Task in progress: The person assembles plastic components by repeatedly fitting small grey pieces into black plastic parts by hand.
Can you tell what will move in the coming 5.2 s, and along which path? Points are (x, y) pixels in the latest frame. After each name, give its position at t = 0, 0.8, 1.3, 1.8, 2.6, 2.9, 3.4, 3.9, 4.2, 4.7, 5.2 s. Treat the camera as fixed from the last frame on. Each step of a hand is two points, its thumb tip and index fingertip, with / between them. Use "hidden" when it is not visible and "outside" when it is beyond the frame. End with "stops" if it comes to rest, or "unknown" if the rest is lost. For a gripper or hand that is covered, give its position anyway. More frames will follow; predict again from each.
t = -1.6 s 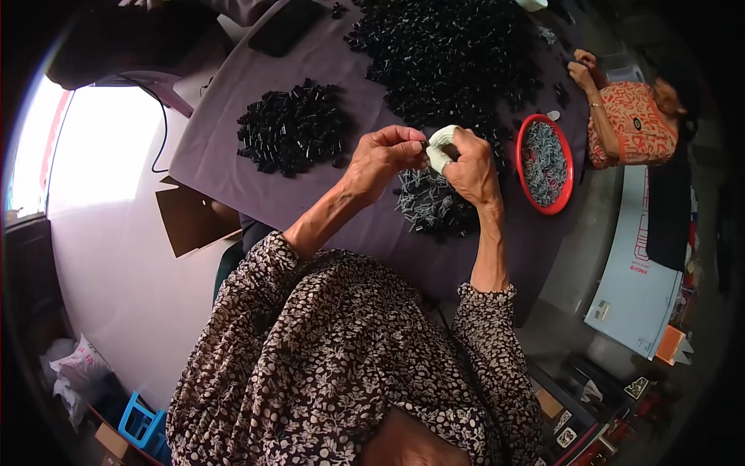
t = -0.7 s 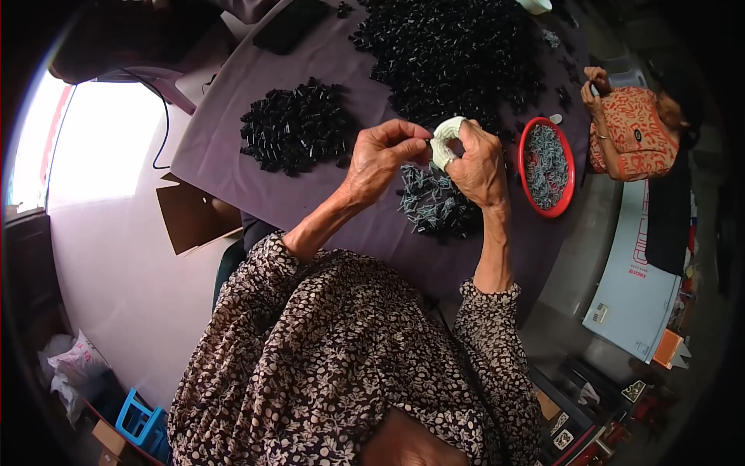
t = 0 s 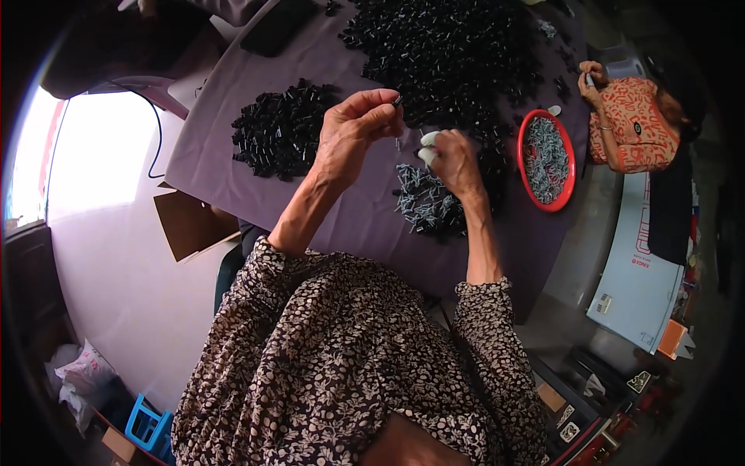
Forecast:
small black plastic part: (397, 101) (423, 126) (427, 125) (426, 131) (418, 125) (424, 122) (430, 121) (428, 123) (425, 126) (414, 131) (411, 134)
left hand: (389, 103)/(395, 98) (413, 127)/(419, 123) (418, 128)/(423, 124) (420, 130)/(425, 126) (413, 125)/(418, 120) (415, 125)/(421, 122) (420, 129)/(422, 123) (418, 131)/(419, 120) (417, 134)/(421, 122) (406, 132)/(412, 136) (408, 132)/(412, 140)
right hand: (428, 149)/(430, 142) (443, 136)/(440, 123) (446, 129)/(441, 111) (438, 138)/(437, 122) (431, 136)/(432, 120) (451, 128)/(450, 116) (442, 126)/(441, 112) (440, 128)/(438, 116) (434, 133)/(431, 120) (419, 147)/(421, 121) (424, 147)/(424, 135)

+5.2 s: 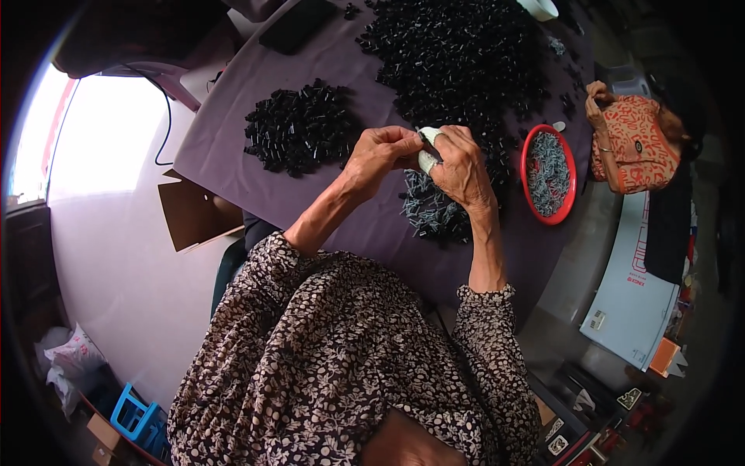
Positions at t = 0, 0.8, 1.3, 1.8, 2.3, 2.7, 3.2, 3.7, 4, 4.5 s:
small black plastic part: hidden hidden hidden (393, 133) (370, 104) (410, 119) (433, 122) (445, 129) stops
left hand: (418, 137)/(422, 145) (393, 127)/(392, 122) (400, 122)/(399, 117) (388, 132)/(391, 133) (363, 105)/(368, 106) (398, 116)/(403, 115) (424, 120)/(427, 116) (435, 131)/(438, 129) stops
right hand: (433, 153)/(434, 141) (431, 111)/(431, 103) (430, 112)/(432, 111) (412, 124)/(412, 113) (392, 100)/(392, 101) (422, 133)/(419, 123) (444, 139)/(447, 121) (461, 137)/(463, 122) (460, 132)/(460, 118) (460, 129)/(451, 114)

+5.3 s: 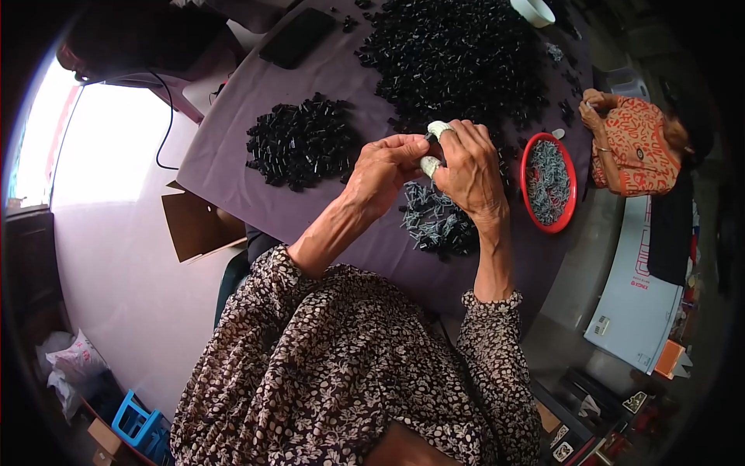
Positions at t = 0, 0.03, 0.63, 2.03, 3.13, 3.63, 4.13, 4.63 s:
small black plastic part: (430, 140) (431, 140) (426, 174) hidden hidden hidden hidden hidden
left hand: (422, 138)/(428, 141) (423, 139)/(428, 142) (423, 168)/(425, 173) (320, 137)/(317, 129) (412, 150)/(423, 131) (406, 190)/(413, 178) (393, 171)/(393, 167) (391, 186)/(393, 180)
right hand: (434, 156)/(441, 136) (436, 157)/(443, 139) (432, 180)/(437, 176) (442, 145)/(442, 137) (453, 175)/(451, 167) (461, 189)/(457, 181) stops

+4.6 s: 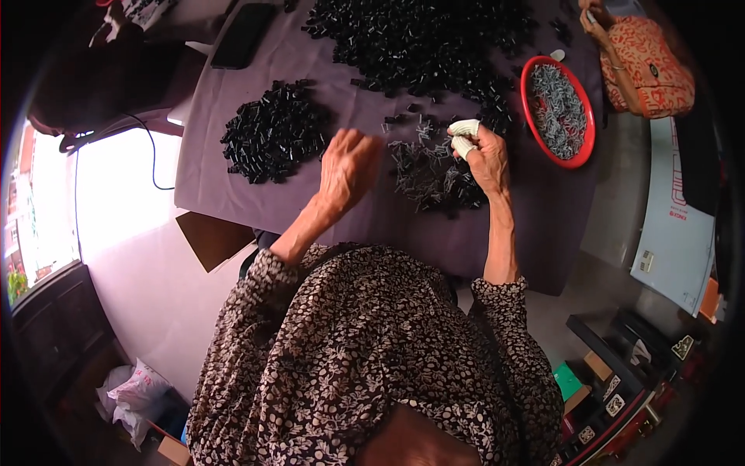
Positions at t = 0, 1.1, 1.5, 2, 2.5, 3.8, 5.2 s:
small black plastic part: hidden hidden hidden hidden (386, 115) (412, 162) (433, 85)
left hand: (377, 153)/(377, 146) (419, 224)/(437, 203) (395, 175)/(398, 165) (376, 119)/(386, 120) (369, 108)/(377, 109) (409, 168)/(412, 166) (417, 87)/(423, 81)
right hand: (459, 139)/(451, 130) (461, 140)/(454, 129) (455, 142)/(446, 133) (417, 131)/(406, 111) (404, 122)/(392, 96) (423, 165)/(410, 149) (447, 93)/(447, 70)

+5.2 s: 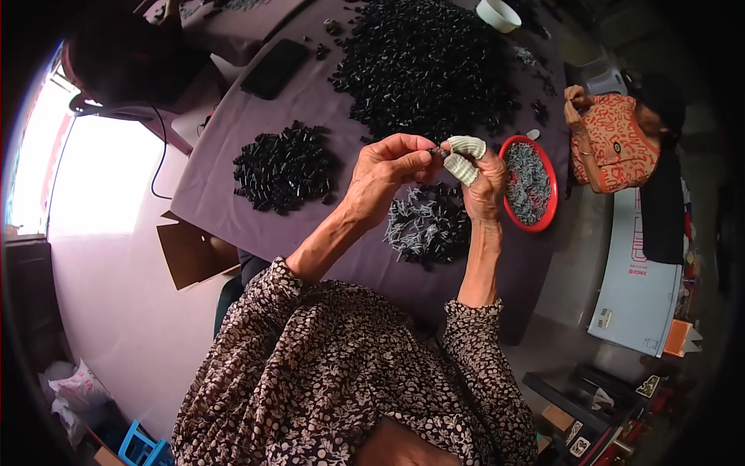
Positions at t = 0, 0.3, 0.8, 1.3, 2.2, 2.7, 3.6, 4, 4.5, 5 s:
small black plastic part: (438, 153) (432, 151) (434, 146) (431, 147) (421, 149) (419, 162) (414, 217) (415, 229) hidden hidden
left hand: (426, 152)/(431, 148) (425, 151)/(430, 147) (425, 151)/(430, 145) (424, 151)/(428, 145) (416, 151)/(421, 151) (413, 164)/(415, 165) (412, 219)/(411, 223) (412, 234)/(410, 234) (375, 204)/(374, 202) (329, 171)/(324, 160)
right hand: (446, 161)/(450, 143) (444, 159)/(445, 142) (455, 141)/(447, 133) (451, 145)/(447, 134) (430, 151)/(428, 142) (424, 176)/(425, 155) (406, 226)/(423, 221) (402, 238)/(423, 234) (421, 203)/(428, 191) (428, 169)/(434, 167)

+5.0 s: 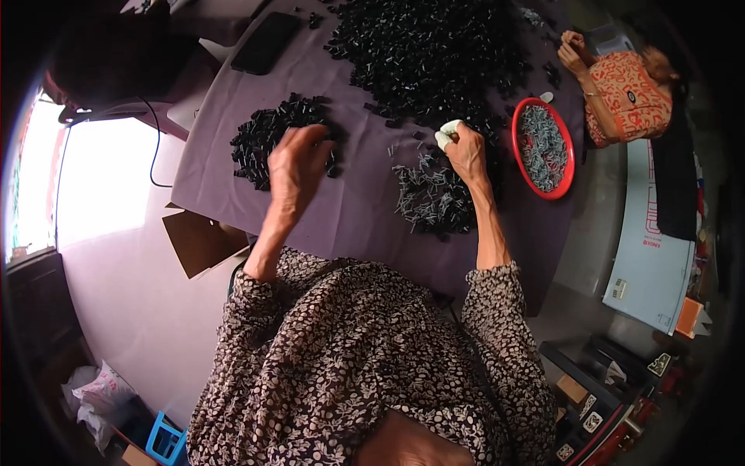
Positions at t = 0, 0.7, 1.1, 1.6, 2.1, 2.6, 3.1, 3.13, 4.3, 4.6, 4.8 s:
small black plastic part: hidden (387, 149) (392, 147) (400, 147) (409, 150) (411, 147) (391, 141) (384, 138) (414, 129) (420, 132) (420, 133)
left hand: (333, 143)/(327, 132) (384, 149)/(386, 148) (387, 151)/(389, 149) (398, 151)/(399, 148) (404, 154)/(407, 147) (402, 160)/(409, 149) (383, 148)/(386, 139) (379, 144)/(381, 137) (409, 133)/(414, 128) (413, 137)/(416, 131) (413, 139)/(416, 133)
right hand: (438, 135)/(445, 133) (441, 152)/(442, 146) (426, 146)/(425, 142) (425, 149)/(429, 142) (420, 151)/(416, 142) (418, 155)/(412, 135) (412, 132)/(406, 118) (414, 126)/(410, 115) (429, 136)/(426, 122) (442, 133)/(435, 117) (442, 130)/(437, 117)

